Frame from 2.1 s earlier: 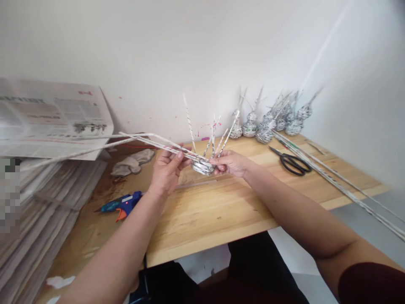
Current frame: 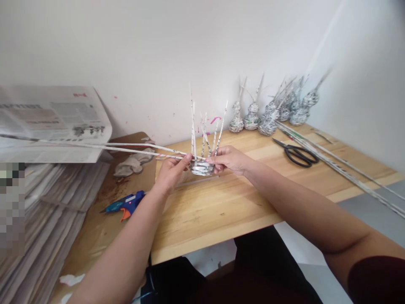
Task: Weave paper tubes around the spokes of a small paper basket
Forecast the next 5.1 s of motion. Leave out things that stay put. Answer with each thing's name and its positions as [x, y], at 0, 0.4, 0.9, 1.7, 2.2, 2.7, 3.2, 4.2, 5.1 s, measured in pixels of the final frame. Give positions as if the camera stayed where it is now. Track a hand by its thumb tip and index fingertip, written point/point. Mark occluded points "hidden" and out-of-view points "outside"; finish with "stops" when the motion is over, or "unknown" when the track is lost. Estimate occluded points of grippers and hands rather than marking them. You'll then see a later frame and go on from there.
woven paper basket with spokes and long weaving tubes: [202, 168] [201, 169] [201, 170] [200, 169] [199, 169] [202, 173] [195, 163] [202, 171] [201, 172]
left hand: [193, 155]/[194, 162] [194, 157]/[193, 156] [196, 159]/[195, 159] [193, 156]/[194, 157] [194, 159]/[194, 159] [198, 162]/[198, 163] [190, 154]/[189, 155] [202, 169]/[201, 168] [200, 173]/[200, 171]
right hand: [202, 163]/[213, 164] [202, 164]/[213, 167] [205, 164]/[214, 166] [209, 160]/[216, 163] [209, 165]/[211, 165] [209, 178]/[208, 174] [208, 148]/[214, 144] [202, 182]/[206, 176] [205, 173]/[209, 177]

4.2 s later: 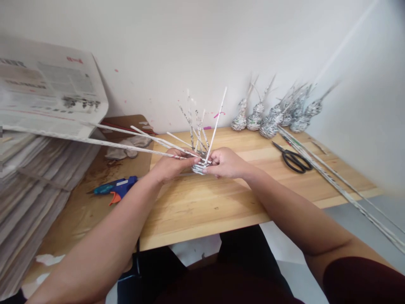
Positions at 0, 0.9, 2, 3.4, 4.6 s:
woven paper basket with spokes and long weaving tubes: [201, 164] [200, 164] [202, 161] [199, 158] [202, 154]
right hand: [201, 174]/[205, 169] [204, 166]/[208, 171] [202, 161]/[206, 170] [200, 158]/[202, 162] [204, 157]/[206, 154]

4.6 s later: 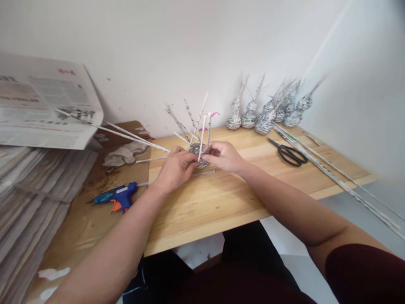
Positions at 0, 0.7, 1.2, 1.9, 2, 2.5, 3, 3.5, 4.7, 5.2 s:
woven paper basket with spokes and long weaving tubes: [199, 155] [199, 156] [202, 157] [199, 157] [199, 157] [201, 157] [199, 157] [201, 161] [178, 144] [71, 136]
blue hot glue gun: [120, 195] [120, 195] [120, 195] [120, 195] [120, 195] [120, 195] [120, 195] [120, 195] [120, 195] [130, 190]
left hand: [198, 163]/[201, 165] [198, 163]/[199, 165] [199, 162]/[201, 164] [197, 161]/[199, 163] [197, 162]/[199, 163] [199, 162]/[199, 162] [198, 161]/[199, 164] [197, 164]/[199, 164] [165, 145]/[167, 148] [31, 147]/[39, 152]
right hand: [201, 158]/[203, 155] [202, 157]/[204, 153] [203, 155]/[200, 151] [202, 161]/[200, 161] [202, 161]/[200, 162] [203, 162]/[201, 161] [200, 165]/[202, 164] [201, 164]/[203, 164] [199, 147]/[201, 130] [112, 210]/[138, 207]

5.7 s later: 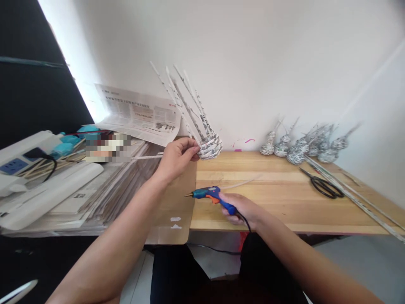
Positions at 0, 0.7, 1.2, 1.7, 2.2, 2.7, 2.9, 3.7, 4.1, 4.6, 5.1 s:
woven paper basket with spokes and long weaving tubes: [209, 147] [230, 174] [232, 172] [232, 174] [232, 175] [233, 175] stops
blue hot glue gun: [211, 194] [261, 198] [258, 196] [256, 196] [254, 196] [253, 198] [254, 198] [255, 200] [256, 197] [256, 196] [254, 199]
left hand: [201, 148]/[200, 149] [227, 173]/[226, 174] [227, 172]/[229, 169] [227, 174]/[229, 167] [226, 173]/[230, 170] [227, 174]/[231, 170] [227, 174]/[231, 170] [227, 175]/[231, 171] [228, 176]/[233, 173] [228, 179]/[233, 174] [229, 180]/[233, 175]
right hand: [217, 193]/[218, 203] [254, 201]/[257, 207] [247, 198]/[244, 197] [246, 196]/[244, 197] [245, 196]/[244, 197] [245, 197]/[244, 196] [245, 196]/[246, 197] [247, 198]/[248, 198] [248, 197]/[251, 203] stops

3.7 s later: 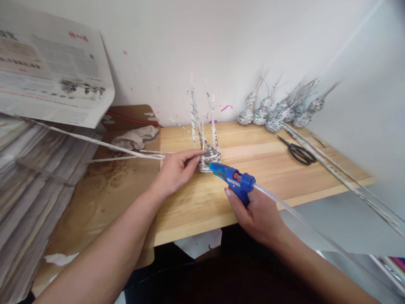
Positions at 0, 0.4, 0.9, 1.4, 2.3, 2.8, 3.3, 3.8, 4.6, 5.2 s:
woven paper basket with spokes and long weaving tubes: [210, 160] [211, 161] [210, 161] [211, 161] [212, 161] [212, 160] [211, 160] [211, 159] [210, 159] [197, 134]
blue hot glue gun: [235, 180] [237, 176] [237, 176] [235, 179] [235, 181] [237, 179] [235, 180] [231, 182] [228, 187] [233, 178]
left hand: [201, 159]/[206, 153] [203, 162]/[208, 155] [203, 165]/[208, 156] [205, 166]/[209, 158] [206, 167]/[208, 158] [204, 169]/[204, 160] [203, 169]/[202, 167] [204, 169]/[201, 166] [204, 169]/[200, 168] [192, 145]/[183, 142]
right hand: [230, 190]/[230, 187] [231, 188]/[233, 193] [231, 188]/[233, 193] [230, 189]/[231, 193] [231, 192]/[230, 192] [232, 190]/[235, 196] [229, 190]/[232, 196] [227, 192]/[226, 184] [228, 194]/[228, 190] [227, 186]/[224, 193]

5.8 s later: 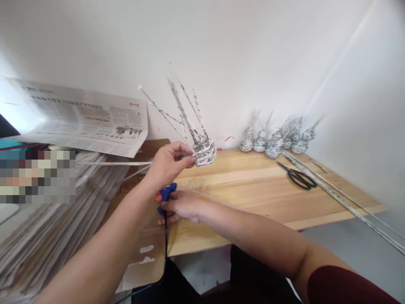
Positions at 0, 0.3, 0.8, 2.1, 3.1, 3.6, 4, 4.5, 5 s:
woven paper basket with spokes and long weaving tubes: [204, 153] [208, 160] [216, 175] [210, 177] [210, 177] [213, 174] [214, 166] [209, 175] [208, 175]
left hand: [201, 160]/[192, 156] [204, 168]/[198, 164] [214, 177]/[212, 175] [208, 178]/[206, 176] [210, 179]/[206, 174] [207, 172]/[208, 163] [207, 169]/[201, 177] [210, 176]/[207, 168] [211, 181]/[205, 175]
right hand: [156, 207]/[161, 206] [200, 179]/[198, 180] [215, 169]/[216, 172] [211, 179]/[211, 179] [212, 179]/[210, 176] [213, 172]/[217, 175] [219, 158]/[225, 163] [213, 167]/[218, 168] [211, 174]/[209, 170]

